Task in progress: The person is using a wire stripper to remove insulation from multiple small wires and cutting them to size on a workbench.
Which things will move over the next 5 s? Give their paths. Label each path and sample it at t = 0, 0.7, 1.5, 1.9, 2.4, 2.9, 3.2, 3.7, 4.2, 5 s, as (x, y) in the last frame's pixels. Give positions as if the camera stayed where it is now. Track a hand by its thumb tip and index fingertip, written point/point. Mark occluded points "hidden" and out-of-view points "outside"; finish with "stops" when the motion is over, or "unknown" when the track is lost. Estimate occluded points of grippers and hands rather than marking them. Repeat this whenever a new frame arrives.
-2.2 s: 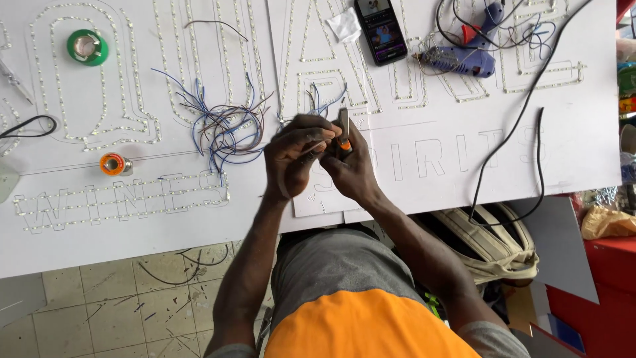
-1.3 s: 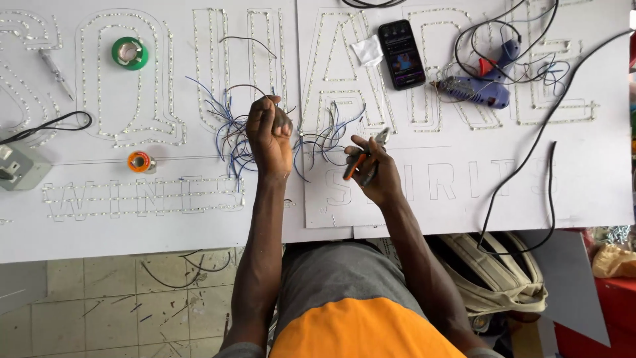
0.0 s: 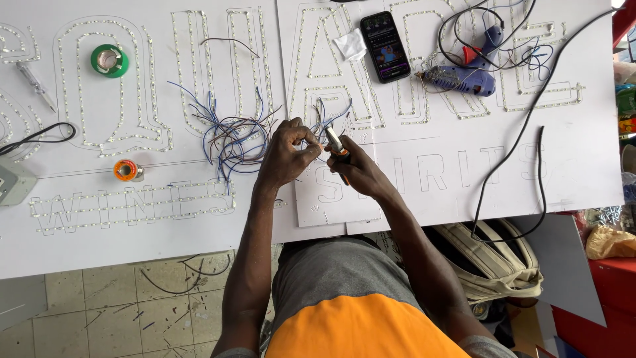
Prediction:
orange and black pliers: (338, 148) (341, 145) (383, 150) (432, 154) (419, 159) (378, 163) (354, 132) (349, 143) (353, 147) (346, 147)
short brown wire: (318, 146) (307, 122) (320, 103) (387, 106) stops
short blue wire: hidden hidden hidden hidden (350, 105) (341, 92) (332, 118) (337, 139) (340, 143) (317, 156)
left hand: (316, 149)/(316, 149) (323, 130)/(327, 133) (332, 113)/(342, 121) (399, 127)/(387, 105) (350, 109)/(347, 108) (333, 101)/(337, 98) (332, 114)/(337, 113) (339, 148)/(341, 147) (342, 152)/(344, 155) (332, 146)/(340, 142)
right hand: (331, 167)/(331, 156) (324, 170)/(322, 144) (368, 148)/(385, 135) (420, 149)/(425, 131) (416, 156)/(411, 138) (363, 172)/(360, 144) (338, 150)/(335, 127) (333, 134)/(341, 122) (339, 133)/(352, 127) (319, 158)/(323, 151)

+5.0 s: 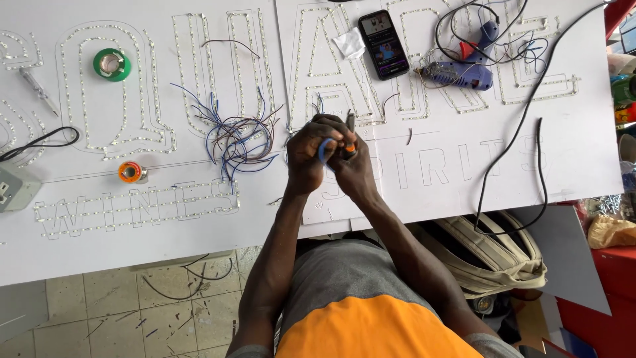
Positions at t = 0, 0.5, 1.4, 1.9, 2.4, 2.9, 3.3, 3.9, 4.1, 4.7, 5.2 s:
orange and black pliers: (350, 140) (329, 138) (339, 131) (338, 131) (336, 131) (334, 136) (323, 141) (389, 144) (417, 150) (438, 150) (382, 148)
short blue wire: (323, 148) (301, 116) (313, 129) (318, 140) (314, 135) (308, 118) (302, 110) (305, 103) (346, 101) (392, 109) (392, 109)
left hand: (337, 138)/(345, 134) (306, 114)/(309, 120) (321, 125)/(323, 121) (327, 133)/(328, 133) (321, 126)/(320, 122) (317, 120)/(320, 113) (309, 112)/(317, 115) (317, 110)/(323, 115) (358, 111)/(364, 116) (387, 112)/(371, 90) (316, 106)/(316, 111)
right hand: (324, 152)/(327, 144) (315, 152)/(318, 154) (327, 152)/(321, 126) (328, 147)/(321, 130) (327, 143)/(326, 140) (319, 154)/(317, 137) (315, 158)/(313, 144) (375, 138)/(389, 129) (410, 139)/(414, 130) (431, 139)/(429, 129) (370, 143)/(369, 128)

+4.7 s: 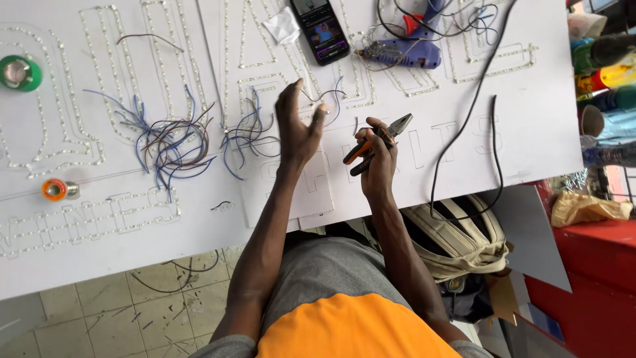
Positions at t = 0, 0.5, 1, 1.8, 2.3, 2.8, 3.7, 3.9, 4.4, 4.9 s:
orange and black pliers: (379, 142) (318, 146) (285, 153) (262, 138) (264, 143) (255, 147) (241, 154) (243, 151) (269, 151) (255, 135)
short blue wire: hidden (257, 95) (217, 87) (195, 119) (195, 115) (202, 124) (205, 123) (196, 107) (185, 98) (225, 122)
left hand: (319, 105)/(301, 82) (254, 101)/(253, 107) (216, 94)/(217, 86) (243, 150)/(243, 148) (238, 151)/(242, 150) (228, 151)/(223, 147) (180, 140)/(201, 150) (197, 124)/(215, 137) (174, 123)/(187, 112) (216, 132)/(230, 124)
right hand: (369, 131)/(369, 120) (302, 142)/(303, 124) (277, 138)/(266, 138) (250, 124)/(254, 118) (251, 130)/(259, 130) (244, 143)/(260, 143) (231, 178)/(230, 170) (236, 174)/(235, 166) (254, 145)/(251, 134) (244, 154)/(243, 129)

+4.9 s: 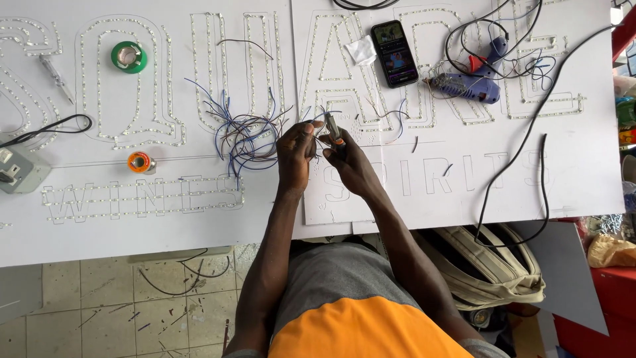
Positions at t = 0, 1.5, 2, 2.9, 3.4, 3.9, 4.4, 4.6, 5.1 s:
orange and black pliers: (335, 136) (338, 147) (336, 139) (432, 152) (414, 146) (376, 157) (340, 167) (340, 171) (361, 171)
short blue wire: (316, 119) (311, 142) (299, 104) (412, 121) stops
short brown wire: hidden hidden hidden hidden (340, 148) (340, 143) (338, 149) (342, 149) (387, 128)
left hand: (310, 126)/(322, 122) (331, 138)/(337, 134) (318, 111)/(328, 119) (379, 117)/(379, 111) (342, 148)/(342, 142) (330, 133)/(336, 130) (342, 156)/(342, 157) (341, 153)/(343, 155) (392, 134)/(403, 118)
right hand: (323, 151)/(324, 129) (324, 168)/(323, 153) (331, 161)/(329, 139) (415, 154)/(421, 136) (402, 156)/(412, 128) (364, 181)/(361, 144) (346, 170)/(335, 160) (349, 175)/(341, 170) (361, 176)/(358, 170)

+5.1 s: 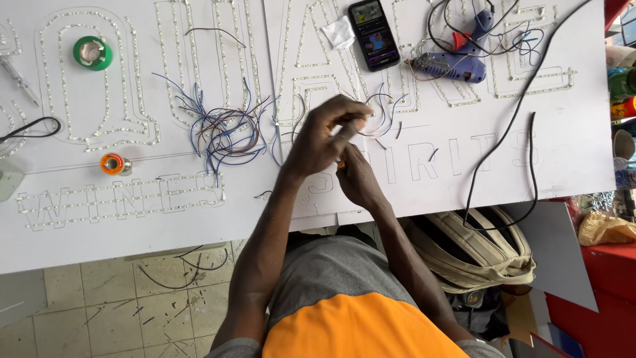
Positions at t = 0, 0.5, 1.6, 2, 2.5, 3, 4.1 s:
orange and black pliers: (341, 162) (354, 142) (333, 145) (330, 149) (331, 137) (311, 144) (306, 132)
short brown wire: (358, 117) (324, 137) (316, 149) (315, 139) (307, 110) (274, 113) (287, 137)
left hand: (363, 124)/(374, 107) (323, 141)/(326, 131) (323, 152)/(326, 150) (321, 153)/(325, 155) (315, 130)/(319, 133) (284, 119)/(293, 121) (292, 134)/(291, 143)
right hand: (341, 167)/(337, 160) (333, 141)/(334, 135) (320, 134)/(328, 123) (321, 136)/(325, 130) (319, 145)/(321, 132) (304, 162)/(300, 150) (302, 155)/(295, 132)

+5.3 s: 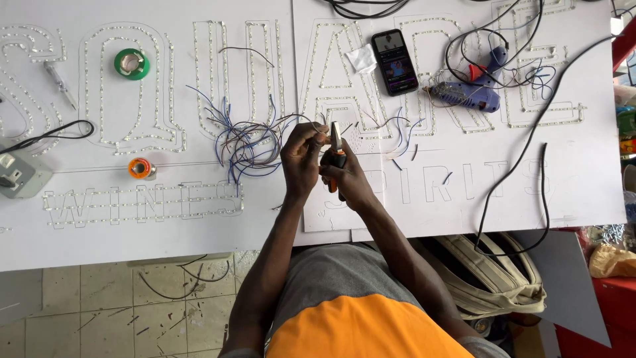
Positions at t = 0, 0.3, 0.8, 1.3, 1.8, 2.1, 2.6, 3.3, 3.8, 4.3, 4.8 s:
orange and black pliers: (336, 154) (328, 152) (383, 164) (421, 175) (409, 165) (381, 171) (379, 173) (408, 169) (401, 160) (360, 162) (360, 161)
short brown wire: (304, 117) (299, 124) (329, 101) (417, 118) hidden hidden hidden hidden hidden hidden hidden
short dark wire: hidden hidden hidden hidden hidden hidden (344, 160) (345, 156) (372, 158) (354, 162) (351, 160)
left hand: (320, 135)/(326, 129) (309, 123)/(314, 129) (341, 105)/(348, 108) (425, 117)/(416, 114) (342, 127)/(346, 125) (368, 131)/(375, 131) (318, 140)/(329, 133) (361, 189)/(364, 189) (357, 156)/(360, 160) (356, 167)/(355, 166) (354, 162)/(353, 164)
right hand: (321, 172)/(323, 151) (325, 172)/(323, 158) (367, 159)/(383, 150) (425, 158)/(417, 158) (391, 163)/(402, 141) (366, 179)/(372, 149) (367, 169)/(369, 152) (398, 163)/(404, 148) (378, 160)/(386, 144) (344, 167)/(352, 144) (345, 164)/(356, 141)

